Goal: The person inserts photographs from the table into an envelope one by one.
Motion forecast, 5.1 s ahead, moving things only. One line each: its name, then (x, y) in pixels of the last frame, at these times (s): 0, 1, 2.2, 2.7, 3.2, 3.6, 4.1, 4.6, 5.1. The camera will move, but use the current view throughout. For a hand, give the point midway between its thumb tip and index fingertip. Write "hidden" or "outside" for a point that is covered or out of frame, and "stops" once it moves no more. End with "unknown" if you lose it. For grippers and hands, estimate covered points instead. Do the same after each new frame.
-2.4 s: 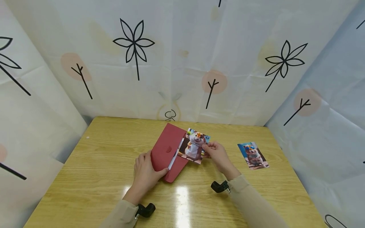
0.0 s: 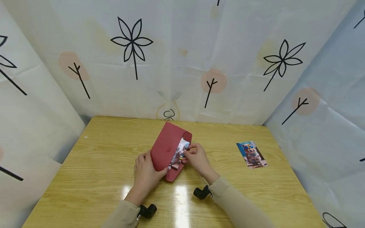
blue photo of hamster in sunglasses: (252, 155) (252, 155) (252, 155) (252, 155) (252, 155) (252, 155) (247, 153) (248, 152) (244, 155)
right hand: (185, 150) (178, 149) (210, 145) (223, 146) (234, 144) (241, 143) (247, 144) (248, 150) (245, 153)

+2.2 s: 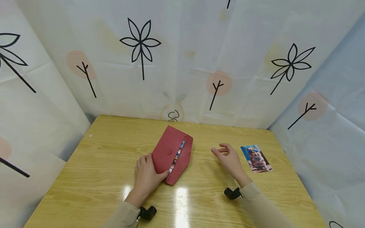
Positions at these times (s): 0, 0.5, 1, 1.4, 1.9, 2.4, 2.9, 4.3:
blue photo of hamster in sunglasses: (256, 158) (256, 158) (256, 158) (256, 158) (253, 157) (254, 156) (250, 159) (241, 165)
right hand: (215, 148) (228, 148) (239, 147) (247, 146) (252, 148) (253, 154) (250, 156) (246, 159)

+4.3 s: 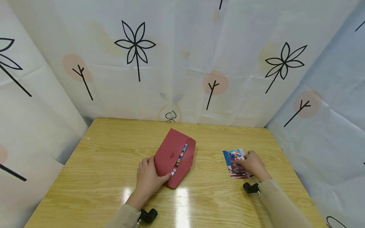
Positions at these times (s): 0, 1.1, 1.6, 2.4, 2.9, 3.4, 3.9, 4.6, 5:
blue photo of hamster in sunglasses: (237, 163) (221, 153) (213, 149) (196, 155) (193, 158) (189, 160) (184, 160) (182, 159) (182, 159)
right hand: (243, 157) (232, 149) (224, 148) (207, 155) (204, 156) (200, 156) (193, 154) (188, 154) (184, 155)

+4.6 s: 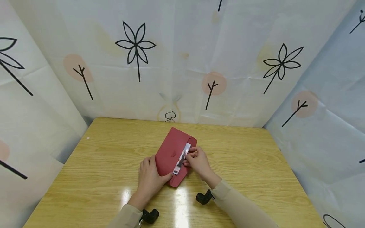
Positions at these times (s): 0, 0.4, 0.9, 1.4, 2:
right hand: (187, 153) (184, 155) (182, 156) (186, 153) (199, 148)

